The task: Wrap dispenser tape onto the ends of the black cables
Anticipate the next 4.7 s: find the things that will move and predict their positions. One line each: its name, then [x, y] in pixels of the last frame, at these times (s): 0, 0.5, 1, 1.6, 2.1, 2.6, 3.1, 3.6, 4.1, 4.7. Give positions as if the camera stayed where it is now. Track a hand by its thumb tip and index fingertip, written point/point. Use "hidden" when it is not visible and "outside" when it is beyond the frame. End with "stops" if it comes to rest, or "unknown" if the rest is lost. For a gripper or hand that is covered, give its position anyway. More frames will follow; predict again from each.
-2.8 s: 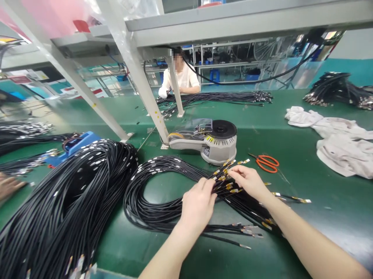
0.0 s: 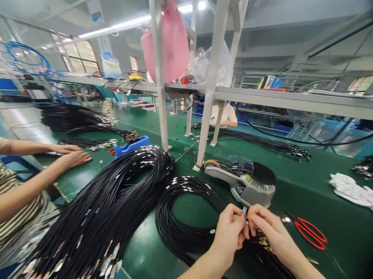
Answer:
black cable with metal connector: [245, 212] [254, 225] [252, 231] [252, 231] [253, 224] [253, 224] [252, 225] [253, 226] [247, 216] [252, 220]
piece of yellow tape: [248, 215] [256, 224] [263, 220] [263, 217] [255, 229] [254, 224] [254, 225] [254, 227] [251, 222] [254, 223]
left hand: [248, 214]/[242, 216] [253, 231]/[254, 232] [253, 233]/[249, 241] [254, 236]/[254, 239] [251, 226]/[254, 228] [248, 226]/[256, 229] [249, 227]/[257, 230] [262, 233]/[251, 229] [253, 226]/[244, 220] [257, 225]/[248, 227]
right hand: [250, 212]/[252, 224] [258, 225]/[259, 233] [257, 227]/[262, 223] [258, 224]/[264, 221] [256, 227]/[259, 241] [256, 226]/[258, 238] [256, 227]/[256, 238] [253, 227]/[254, 236] [259, 221]/[252, 216] [256, 221]/[254, 227]

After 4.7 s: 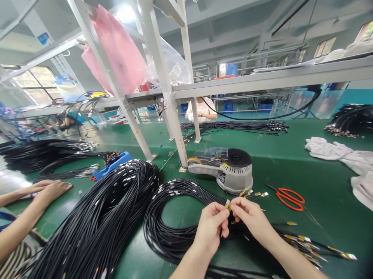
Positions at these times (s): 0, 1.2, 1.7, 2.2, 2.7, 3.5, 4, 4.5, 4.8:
black cable with metal connector: [227, 205] [231, 214] [219, 199] hidden hidden hidden hidden hidden hidden
piece of yellow tape: [229, 208] [231, 214] [219, 202] hidden hidden hidden hidden hidden hidden
piece of yellow tape: hidden hidden hidden [221, 165] [233, 186] [244, 216] [226, 209] stops
left hand: [230, 209]/[225, 213] [231, 213]/[234, 225] [221, 202]/[223, 206] [248, 252]/[252, 219] [254, 257]/[255, 255] [227, 207]/[226, 209] [226, 205]/[225, 211] [225, 208]/[227, 215] [224, 207]/[226, 214]
right hand: [231, 204]/[231, 211] [233, 209]/[235, 219] [246, 188]/[243, 188] [223, 162]/[220, 165] [233, 186]/[232, 195] [245, 212]/[247, 226] [228, 207]/[234, 220] stops

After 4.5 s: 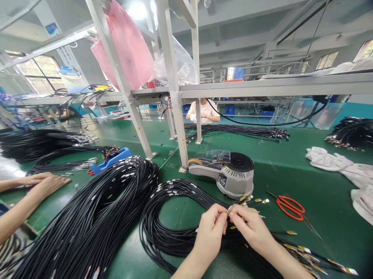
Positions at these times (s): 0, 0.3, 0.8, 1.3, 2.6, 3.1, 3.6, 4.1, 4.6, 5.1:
black cable with metal connector: [228, 212] [228, 212] [228, 212] [228, 212] [227, 209] [228, 211] [232, 220] [230, 220] hidden hidden
piece of yellow tape: [228, 213] [229, 213] [229, 213] [228, 213] [227, 210] [228, 211] [232, 220] [230, 221] hidden hidden
left hand: [227, 212]/[228, 220] [225, 212]/[227, 219] [227, 212]/[229, 220] [228, 213]/[226, 226] [227, 211]/[225, 219] [228, 211]/[228, 223] [234, 221]/[234, 234] [233, 226]/[234, 227] outside/[260, 240] outside/[261, 243]
right hand: [230, 212]/[235, 226] [231, 211]/[237, 226] [230, 212]/[234, 225] [228, 215]/[230, 228] [229, 206]/[228, 213] [230, 207]/[230, 215] [232, 216]/[233, 224] [244, 195]/[238, 199] [224, 164]/[220, 166] [214, 166]/[211, 171]

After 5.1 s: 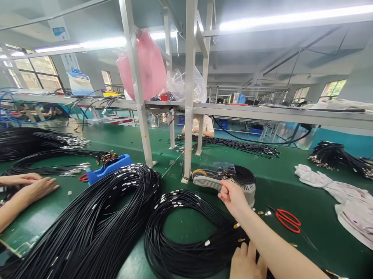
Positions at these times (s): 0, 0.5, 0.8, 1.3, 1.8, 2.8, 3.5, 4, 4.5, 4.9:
piece of yellow tape: hidden hidden hidden [289, 200] [281, 215] [247, 230] [247, 231] [247, 232] [247, 233] [246, 229]
left hand: outside/[267, 256] [266, 272]/[268, 259] [268, 274]/[270, 259] outside outside [249, 231]/[245, 232] [246, 234]/[245, 235] [246, 236]/[245, 236] [248, 237]/[247, 238] [248, 225]/[242, 234]
right hand: [223, 178]/[220, 182] [247, 175]/[244, 165] [249, 176]/[246, 164] [287, 212]/[282, 201] [282, 223]/[278, 220] [248, 231]/[252, 246] [248, 232]/[254, 248] [248, 233]/[253, 249] [247, 233]/[255, 248] [247, 232]/[250, 242]

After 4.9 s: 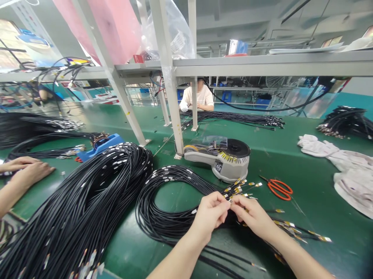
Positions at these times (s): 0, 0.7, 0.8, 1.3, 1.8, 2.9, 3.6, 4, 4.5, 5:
piece of yellow tape: [231, 202] [232, 209] [232, 211] [233, 205] [236, 207] [236, 207] [233, 201] [236, 193] [232, 196] [236, 193]
left hand: [231, 200]/[225, 207] [229, 206]/[223, 209] [229, 209]/[223, 210] [232, 205]/[228, 207] [234, 206]/[230, 207] [234, 205]/[230, 208] [233, 202]/[228, 204] [232, 201]/[227, 204] [228, 206]/[224, 205] [231, 201]/[225, 207]
right hand: [232, 204]/[235, 213] [233, 202]/[234, 209] [233, 203]/[234, 210] [234, 198]/[229, 197] [233, 203]/[232, 202] [237, 204]/[235, 201] [233, 202]/[234, 208] [235, 199]/[236, 196] stops

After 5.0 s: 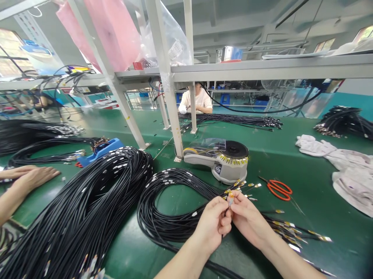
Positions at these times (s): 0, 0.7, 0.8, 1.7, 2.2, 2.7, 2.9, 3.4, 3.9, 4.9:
black cable with metal connector: [230, 202] [232, 203] [231, 203] [227, 200] [229, 202] [230, 201] [230, 201] [218, 196] [226, 201] [228, 200]
piece of yellow tape: [234, 194] [234, 195] [234, 195] [233, 199] [230, 202] stops
left hand: [230, 202]/[224, 208] [231, 203]/[226, 209] [231, 203]/[227, 209] [230, 203]/[225, 202] [231, 203]/[228, 205] [233, 202]/[229, 205] [235, 203]/[229, 207] [219, 194]/[217, 205] [230, 204]/[224, 205] [228, 202]/[226, 207]
right hand: [232, 205]/[232, 196] [234, 208]/[234, 197] [234, 207]/[234, 196] [234, 201]/[237, 208] [232, 203]/[233, 208] [231, 202]/[234, 208] [232, 202]/[234, 209] [231, 199]/[237, 213] [232, 203]/[228, 198] [233, 200]/[234, 209]

